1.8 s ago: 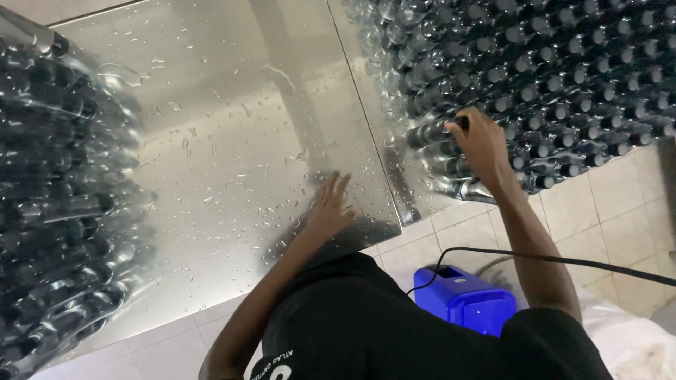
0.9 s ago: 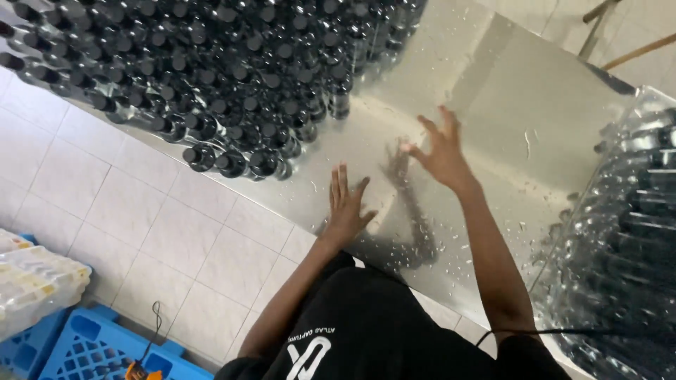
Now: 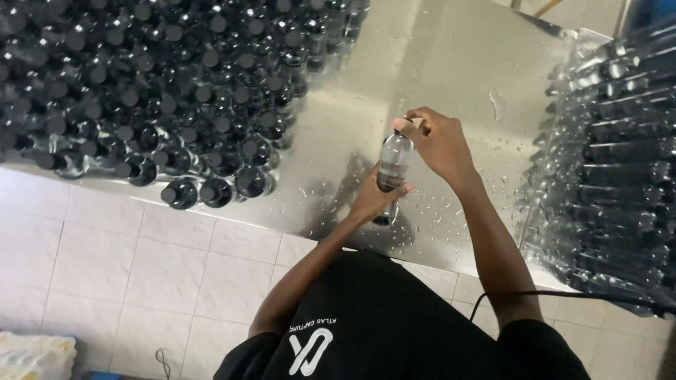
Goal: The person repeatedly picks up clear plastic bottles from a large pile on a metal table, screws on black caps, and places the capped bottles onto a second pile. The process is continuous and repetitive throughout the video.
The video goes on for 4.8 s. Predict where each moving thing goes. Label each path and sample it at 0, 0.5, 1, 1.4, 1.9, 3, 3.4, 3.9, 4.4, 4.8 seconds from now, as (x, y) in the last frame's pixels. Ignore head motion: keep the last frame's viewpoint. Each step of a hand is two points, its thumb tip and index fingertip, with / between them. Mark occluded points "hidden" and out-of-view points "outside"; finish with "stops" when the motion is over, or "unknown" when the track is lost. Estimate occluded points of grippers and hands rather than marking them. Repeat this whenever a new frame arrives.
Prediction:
clear plastic bottle with black cap: (393, 169) (396, 187) (415, 195) (435, 210) (454, 236) (505, 213) (585, 242) (599, 238) hidden hidden
left hand: (410, 191)/(394, 167) (413, 193)/(406, 191) (430, 213)/(419, 203) (441, 237)/(437, 206) (458, 263)/(450, 238) (483, 224)/(506, 199) (487, 250)/(507, 218) (445, 243)/(451, 209) (382, 197)/(363, 173) (325, 225)/(307, 207)
right hand: (398, 118)/(409, 122) (472, 193)/(470, 199) (472, 179)/(466, 164) (479, 199)/(479, 193) (498, 242)/(505, 224) (548, 222)/(534, 221) (596, 236)/(599, 239) (630, 238)/(673, 244) (421, 198)/(420, 183) (257, 132)/(251, 106)

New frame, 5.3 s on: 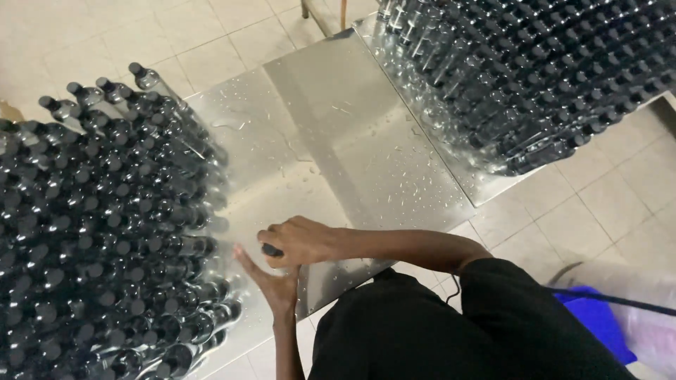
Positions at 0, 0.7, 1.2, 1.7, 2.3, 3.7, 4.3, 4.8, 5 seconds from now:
clear plastic bottle with black cap: (277, 255) (366, 209) (374, 205) (365, 192) (370, 220) (414, 217) (471, 176) (517, 138) (522, 139)
left hand: (308, 260)/(247, 250) (384, 209)/(372, 205) (394, 202)/(382, 205) (391, 203)/(368, 189) (383, 234)/(370, 208) (421, 226)/(413, 209) (462, 191)/(470, 165) (444, 198)/(413, 176) (394, 181)/(405, 181)
right hand: (267, 256)/(264, 246) (417, 153)/(414, 160) (407, 166)/(401, 167) (405, 158)/(397, 155) (393, 194)/(399, 185) (437, 202)/(444, 206) (505, 169)/(503, 167) (522, 134)/(535, 132) (526, 130)/(544, 121)

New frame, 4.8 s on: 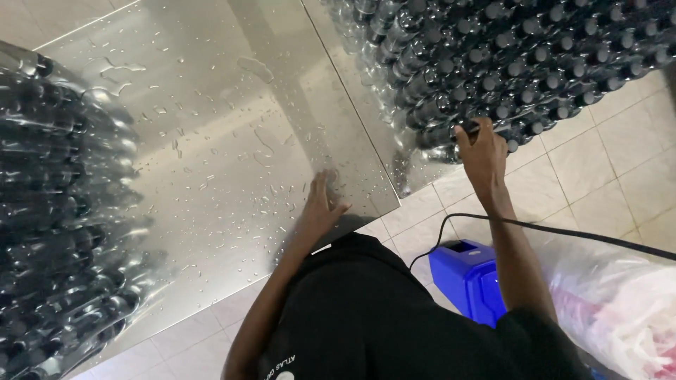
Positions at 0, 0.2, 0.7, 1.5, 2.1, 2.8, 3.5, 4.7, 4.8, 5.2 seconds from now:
clear plastic bottle with black cap: hidden hidden hidden (60, 255) (212, 227) (255, 218) (248, 232) (235, 237) (237, 241) (261, 243)
left hand: (353, 202)/(327, 169) (291, 186)/(316, 176) (220, 237)/(240, 216) (161, 284)/(123, 285) (236, 242)/(210, 218) (268, 218)/(261, 211) (266, 242)/(256, 219) (247, 242)/(247, 234) (249, 246)/(250, 234) (271, 260)/(273, 237)
right hand: (451, 131)/(467, 127) (455, 127)/(478, 117) (300, 146)/(282, 139) (42, 251)/(48, 235) (155, 232)/(160, 193) (294, 186)/(295, 175) (264, 196)/(259, 180) (270, 198)/(290, 184) (265, 206)/(269, 183) (280, 206)/(299, 198)

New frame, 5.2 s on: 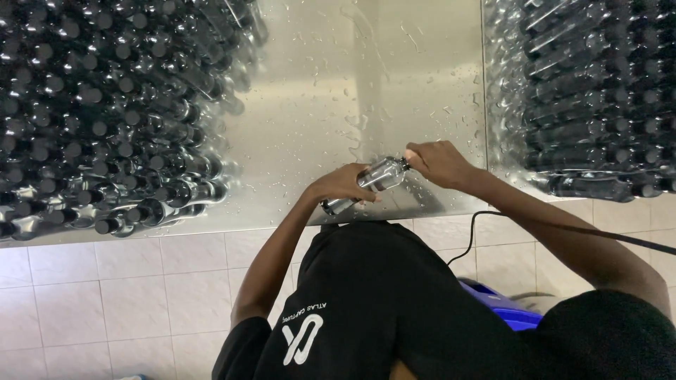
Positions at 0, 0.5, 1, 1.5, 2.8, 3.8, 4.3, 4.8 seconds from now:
clear plastic bottle with black cap: (368, 184) (398, 202) (452, 179) (540, 196) hidden hidden hidden hidden
clear plastic bottle with black cap: hidden hidden hidden hidden hidden (262, 183) (331, 162) (362, 166)
left hand: (379, 200)/(378, 184) (409, 217)/(408, 207) (464, 172)/(470, 173) (510, 216)/(528, 178) (323, 178)/(312, 166) (289, 185)/(261, 169) (345, 162)/(343, 160) (375, 177)/(371, 166)
right hand: (405, 157)/(415, 160) (443, 187)/(447, 179) (472, 204)/(486, 215) (550, 202)/(561, 197) (409, 131)/(409, 121) (249, 183)/(256, 163) (415, 147)/(413, 155) (394, 129)/(390, 113)

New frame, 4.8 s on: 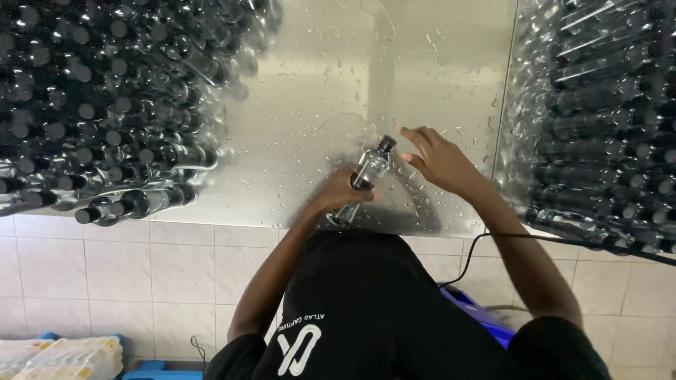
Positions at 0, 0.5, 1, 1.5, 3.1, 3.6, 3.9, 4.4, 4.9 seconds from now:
clear plastic bottle with black cap: (362, 182) (384, 182) (375, 192) (381, 217) hidden outside hidden hidden hidden
clear plastic bottle with black cap: hidden hidden hidden hidden hidden hidden hidden outside (331, 141)
left hand: (375, 196)/(372, 182) (386, 210)/(380, 180) (376, 221)/(374, 191) (388, 235)/(390, 226) (351, 204)/(336, 183) (324, 203)/(314, 184) (308, 199)/(298, 177) (283, 162)/(267, 140) (355, 146)/(340, 123)
right hand: (401, 155)/(400, 134) (424, 153)/(435, 184) (413, 179)/(416, 193) (431, 186)/(436, 192) unknown

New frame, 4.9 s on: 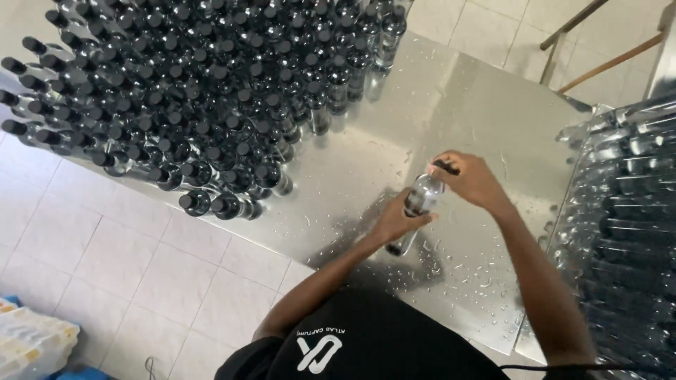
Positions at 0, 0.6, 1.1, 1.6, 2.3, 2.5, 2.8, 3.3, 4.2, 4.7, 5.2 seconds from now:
clear plastic bottle with black cap: (416, 209) (414, 223) (411, 236) (378, 238) (399, 264) (406, 273) (419, 278) (462, 267) (636, 136) (637, 127) hidden
left hand: (436, 220)/(422, 196) (430, 226)/(421, 221) (429, 237)/(420, 231) (395, 255)/(393, 231) (406, 290)/(420, 267) (413, 294)/(425, 280) (433, 302)/(435, 292) (459, 281)/(463, 263) (462, 235)/(459, 200) (424, 254)/(415, 226) (407, 252)/(402, 224)
right hand: (430, 169)/(438, 163) (476, 233)/(471, 229) (461, 226)/(454, 218) (419, 211)/(415, 188) (445, 269)/(449, 244) (456, 271)/(459, 279) (467, 280)/(477, 268) (489, 277)/(492, 287) (662, 121)/(668, 125) (675, 113)/outside (558, 106)/(565, 92)

